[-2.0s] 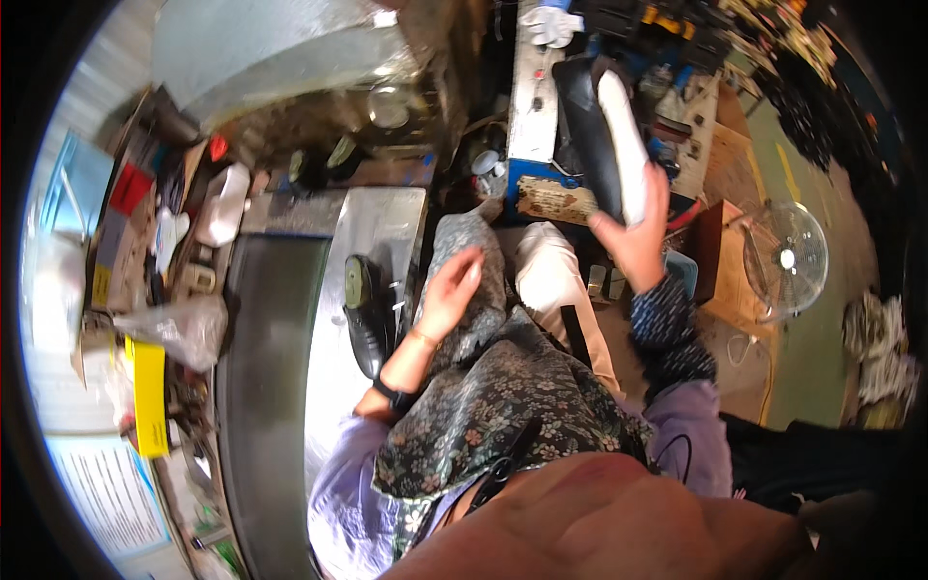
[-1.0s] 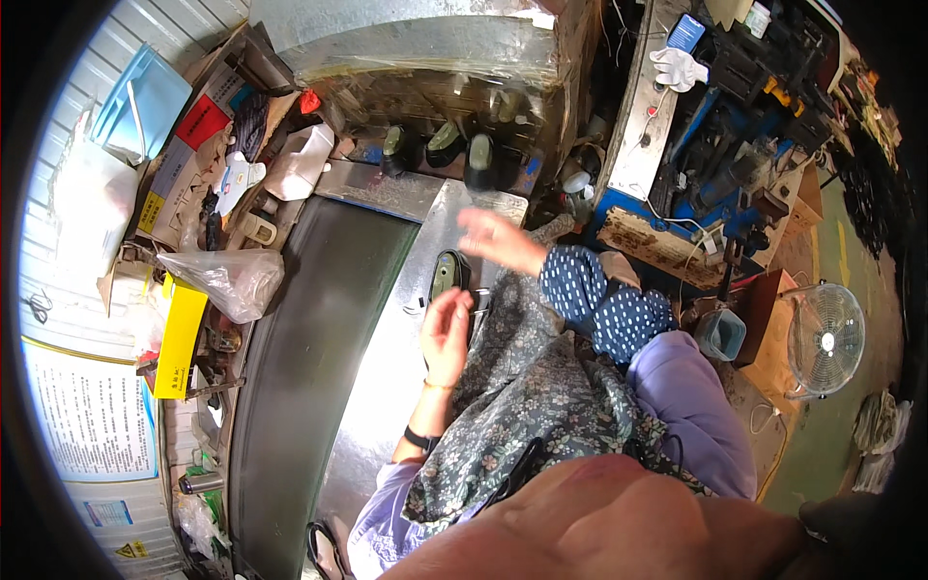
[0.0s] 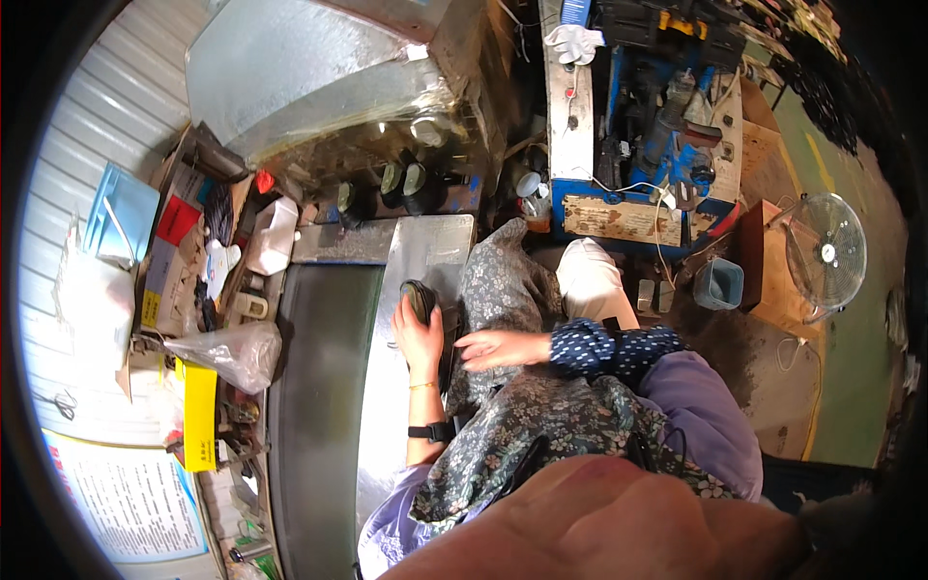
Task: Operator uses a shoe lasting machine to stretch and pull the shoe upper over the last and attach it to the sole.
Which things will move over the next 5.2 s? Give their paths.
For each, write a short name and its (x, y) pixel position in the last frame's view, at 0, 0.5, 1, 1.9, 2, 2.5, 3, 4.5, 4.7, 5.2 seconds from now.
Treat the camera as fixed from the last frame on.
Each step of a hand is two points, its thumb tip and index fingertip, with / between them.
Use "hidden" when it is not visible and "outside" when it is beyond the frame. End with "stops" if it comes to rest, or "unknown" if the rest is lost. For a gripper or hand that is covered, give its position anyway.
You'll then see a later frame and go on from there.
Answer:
black leather shoe on green last: (422, 322) (477, 326) (477, 326) (477, 326) (477, 326) (477, 326) (477, 326) hidden hidden hidden
left hand: (434, 310)/(409, 295) (586, 338)/(592, 327) (611, 332)/(610, 325) (609, 333)/(610, 327) (610, 333)/(611, 327) (612, 335)/(612, 328) (613, 335)/(610, 331) (610, 337)/(609, 328) (611, 341)/(609, 326) (618, 344)/(613, 330)
right hand: (474, 366)/(460, 349) (586, 356)/(588, 352) (615, 361)/(616, 355) stops

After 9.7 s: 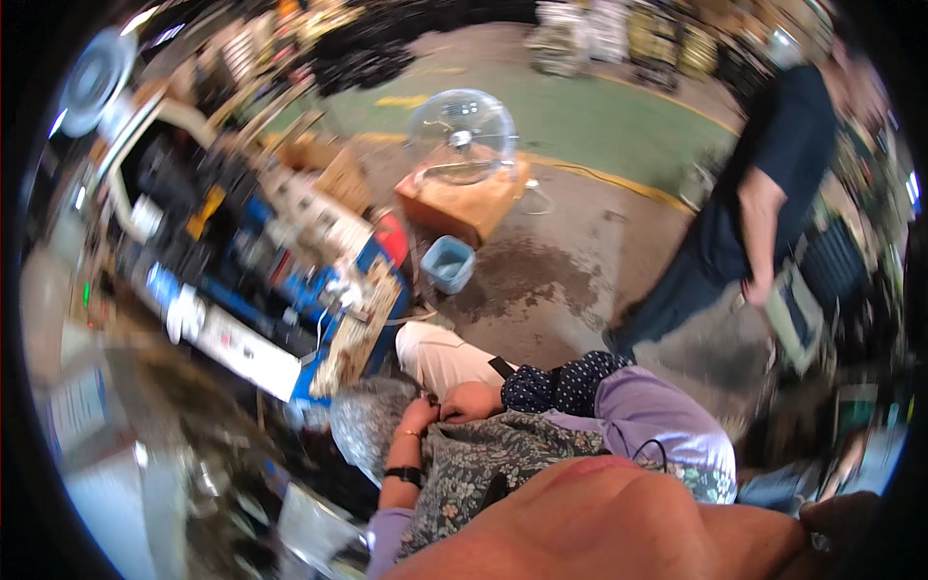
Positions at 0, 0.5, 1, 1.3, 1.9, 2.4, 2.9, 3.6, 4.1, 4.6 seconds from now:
black leather shoe on green last: hidden (379, 579) (374, 563) (316, 495) (226, 231) (237, 237) (237, 222) (229, 247) (229, 212) (228, 213)
left hand: (443, 406)/(435, 404) (352, 533)/(337, 537) (362, 558)/(359, 570) (330, 512)/(320, 502) (414, 486)/(404, 480) (412, 484)/(405, 479) (411, 478)/(404, 473) (405, 486)/(400, 481) outside outside
right hand: (454, 426)/(449, 423) (438, 459)/(434, 462) (400, 480)/(400, 477) (350, 484)/(309, 468) (253, 247)/(228, 221) (267, 252)/(242, 231) (259, 239)/(237, 216) (257, 277)/(236, 251) (237, 229)/(225, 204) (390, 355)/(376, 353)

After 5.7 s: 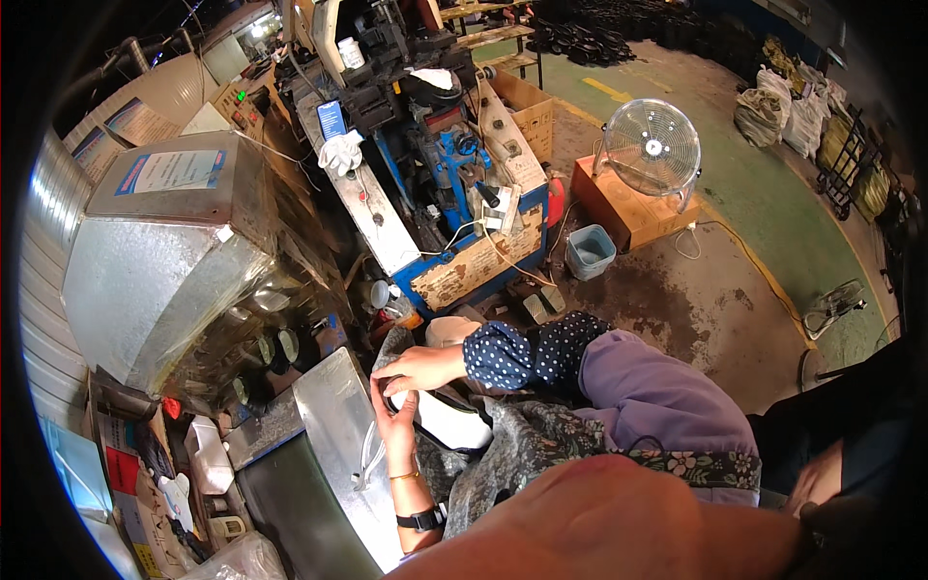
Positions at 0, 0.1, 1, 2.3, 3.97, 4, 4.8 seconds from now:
black leather shoe on green last: (432, 86) (432, 86) (432, 86) (432, 86) (481, 441) (480, 442) (310, 334)
black leather shoe on green last: (439, 416) (440, 415) (416, 432) (405, 428) (370, 498) stops
left hand: (414, 396)/(376, 378) (412, 393)/(375, 380) (396, 409)/(380, 401) (404, 441)/(406, 457) (475, 449)/(443, 423) (467, 452)/(434, 427) (340, 489)/(343, 485)
right hand: (391, 394)/(376, 383) (392, 392)/(374, 381) (418, 389)/(429, 409) (409, 416)/(411, 392) (488, 444)/(456, 439) (484, 437)/(456, 433) (382, 467)/(365, 455)

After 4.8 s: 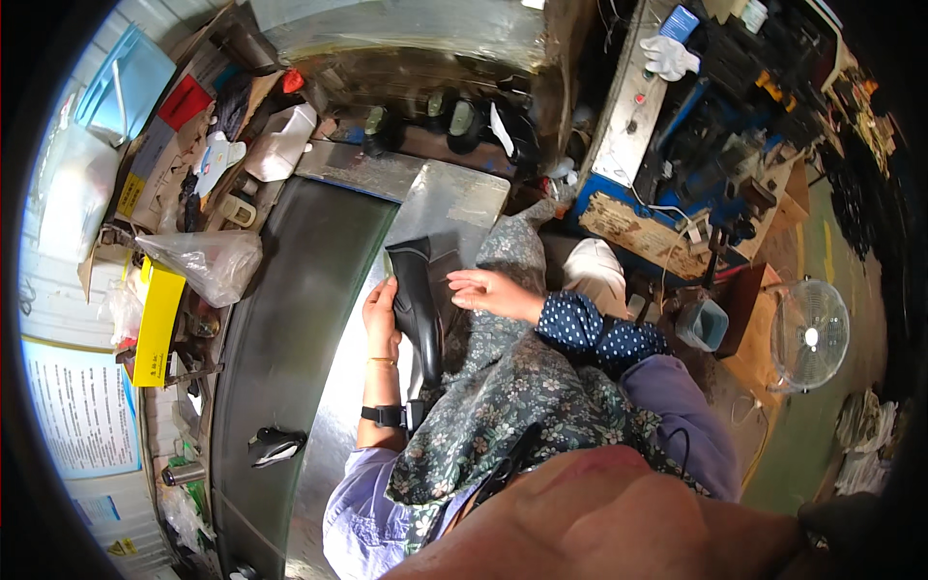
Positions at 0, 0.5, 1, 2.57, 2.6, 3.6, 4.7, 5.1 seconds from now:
black leather shoe on green last: (418, 306) (671, 203) (778, 157) (772, 140) stops
black leather shoe on green last: (277, 447) (277, 447) (277, 447) (277, 447) (277, 447) (278, 409) (555, 310) (555, 309)
left hand: (396, 276)/(398, 273) (540, 302)/(543, 269) (505, 326)/(508, 318) (511, 338)/(512, 321) (509, 337)/(510, 321) (297, 396)/(293, 426) (525, 272)/(509, 237) (534, 286)/(505, 248)
right hand: (458, 298)/(450, 272) (683, 240)/(688, 189) (767, 146)/(780, 128) (512, 141)/(537, 138) (509, 146)/(534, 142) (583, 211)/(584, 203) (531, 268)/(530, 248) (521, 269)/(515, 251)

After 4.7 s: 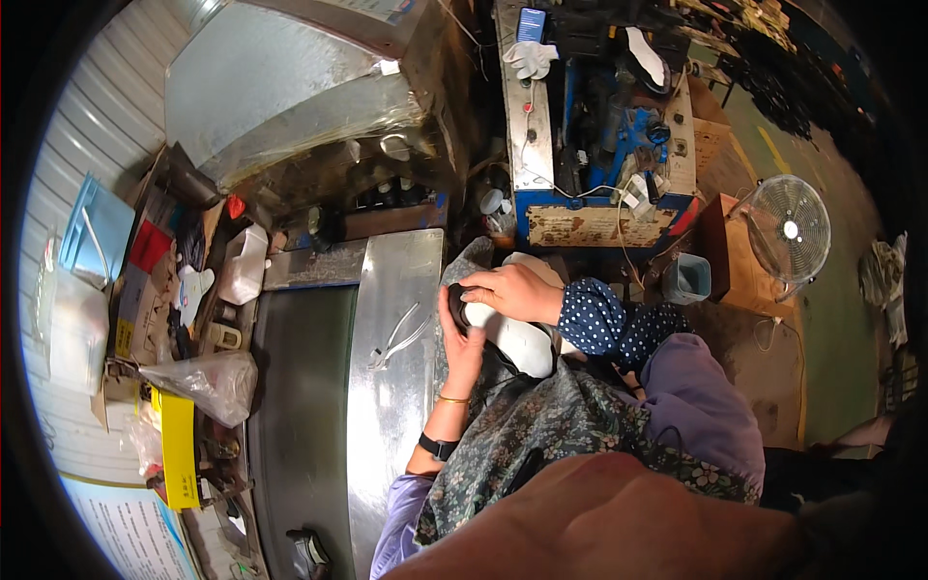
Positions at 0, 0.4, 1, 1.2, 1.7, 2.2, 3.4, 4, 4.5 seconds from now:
black leather shoe on green last: (645, 61) (645, 61) (645, 61) (645, 61) (645, 61) (645, 61) (645, 84) (471, 279) (338, 232)
black leather shoe on green last: (505, 333) (506, 336) (492, 345) (497, 345) (500, 345) (469, 346) (389, 378) stops
left hand: (467, 311)/(444, 287) (484, 321)/(445, 298) (458, 314)/(441, 299) (462, 312)/(445, 300) (468, 306)/(448, 297) (431, 307)/(431, 324) (450, 400)/(434, 384) (395, 260)/(437, 266) (324, 242)/(320, 234)
right hand: (467, 305)/(461, 288) (461, 310)/(451, 296) (496, 300)/(489, 322) (489, 311)/(495, 328) (507, 322)/(512, 322) (467, 321)/(473, 307) (635, 112)/(643, 79) (523, 292)/(500, 293) (555, 310)/(543, 292)

